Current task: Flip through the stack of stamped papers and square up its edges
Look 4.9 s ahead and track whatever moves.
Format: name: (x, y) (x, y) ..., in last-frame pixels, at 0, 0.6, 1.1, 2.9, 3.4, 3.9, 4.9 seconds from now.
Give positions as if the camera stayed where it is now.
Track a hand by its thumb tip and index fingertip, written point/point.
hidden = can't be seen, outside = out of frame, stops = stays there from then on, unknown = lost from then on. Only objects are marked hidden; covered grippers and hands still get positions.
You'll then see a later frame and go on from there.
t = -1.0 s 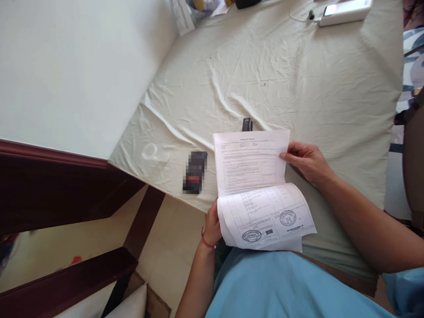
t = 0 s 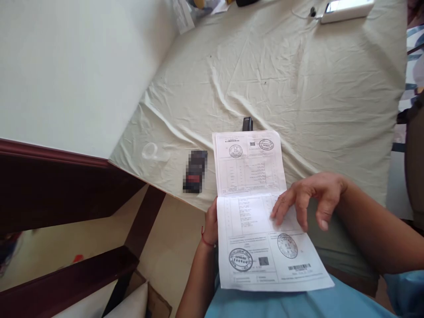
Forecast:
stack of stamped white papers: (257, 203) (258, 190) (258, 190) (256, 184) (251, 181) (258, 185) (273, 192)
right hand: (325, 229)/(310, 232) (280, 151)/(282, 140) (284, 148)/(289, 143) (285, 146)/(290, 148) (283, 146)/(285, 151) (282, 155)/(271, 153) (285, 145)/(287, 127)

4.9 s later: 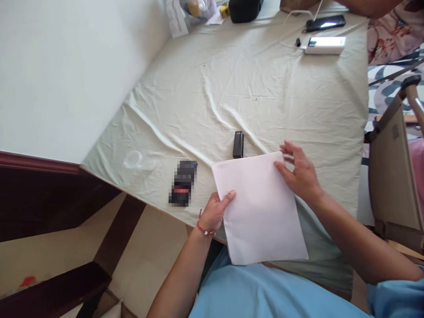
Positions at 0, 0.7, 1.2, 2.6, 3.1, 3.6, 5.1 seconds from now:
stack of stamped white papers: (261, 208) (268, 212) (271, 213) (268, 214) (265, 204) (267, 206) (250, 189)
left hand: (236, 191)/(239, 189) (245, 187)/(245, 199) (249, 192)/(247, 204) (240, 184)/(242, 189) (239, 176)/(236, 184) (239, 175)/(239, 182) (222, 216)/(223, 219)
right hand: (272, 163)/(275, 147) (255, 163)/(247, 158) (246, 167)/(247, 171) (245, 160)/(246, 168) (246, 151)/(244, 153) (249, 159)/(232, 156) (281, 153)/(283, 157)

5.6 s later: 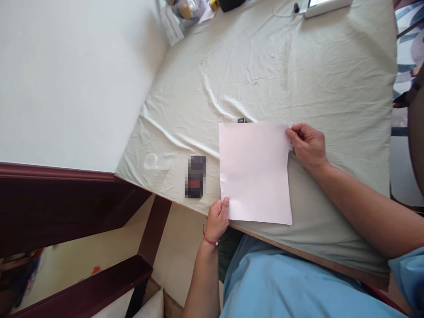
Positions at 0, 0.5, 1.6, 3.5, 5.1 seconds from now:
stack of stamped white papers: (255, 172) (254, 173) (253, 193) (253, 191) (252, 177)
right hand: (285, 131)/(287, 135) (284, 132)/(287, 130) (341, 213)/(331, 213) (336, 211)/(328, 216) (290, 155)/(291, 151)

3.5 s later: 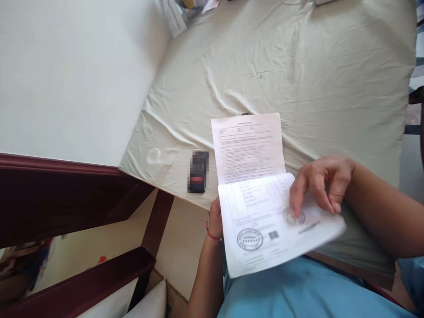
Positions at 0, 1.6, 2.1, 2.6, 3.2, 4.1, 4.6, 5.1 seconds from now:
stack of stamped white papers: (257, 187) (256, 173) (259, 177) (260, 180) (261, 183) stops
right hand: (344, 210)/(336, 214) (297, 151)/(298, 147) (300, 134)/(295, 133) (296, 126)/(294, 131) (284, 138)/(282, 125) (282, 143)/(283, 122) (282, 144)/(280, 126) (281, 143)/(280, 125)

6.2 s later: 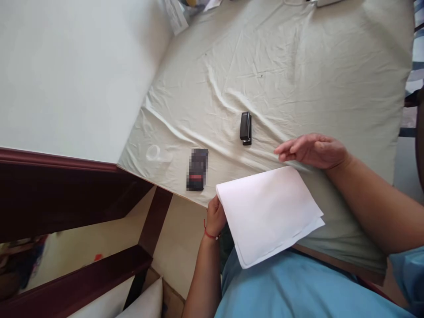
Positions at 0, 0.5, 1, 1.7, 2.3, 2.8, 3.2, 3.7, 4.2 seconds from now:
stack of stamped white papers: (266, 212) (245, 190) (262, 174) (265, 170) (257, 167) (253, 164) (251, 163) (258, 169) (263, 169)
left hand: (232, 197)/(232, 202) (221, 195)/(227, 197) (232, 196)/(235, 208) (240, 203)/(244, 215) (232, 200)/(236, 210) (230, 193)/(233, 202) (229, 191)/(233, 202) (230, 195)/(234, 204) (231, 194)/(234, 205)
right hand: (314, 146)/(291, 152) (287, 171)/(264, 143) (286, 136)/(275, 138) (288, 129)/(295, 130) (292, 126)/(292, 131) (289, 130)/(289, 129) (301, 168)/(299, 169) (290, 125)/(295, 120) (290, 125)/(300, 125)

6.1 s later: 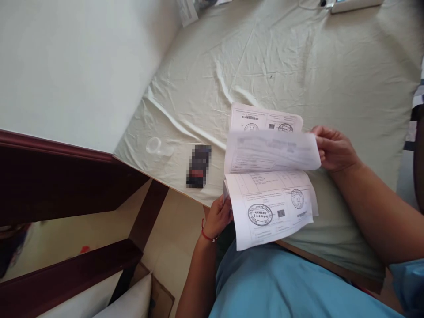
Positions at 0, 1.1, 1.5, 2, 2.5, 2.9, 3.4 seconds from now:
stack of stamped white papers: (270, 177) (256, 174) (256, 172) (258, 171) (265, 168) (266, 168) (268, 168)
left hand: (238, 195)/(235, 206) (237, 201)/(234, 200) (239, 200)/(238, 198) (238, 198)/(238, 196) (234, 194)/(233, 205) stops
right hand: (314, 141)/(314, 142) (300, 178)/(285, 182) (299, 172)/(285, 177) (297, 171)/(285, 175) (300, 130)/(300, 127) (299, 129)/(304, 123) (297, 131)/(306, 137)

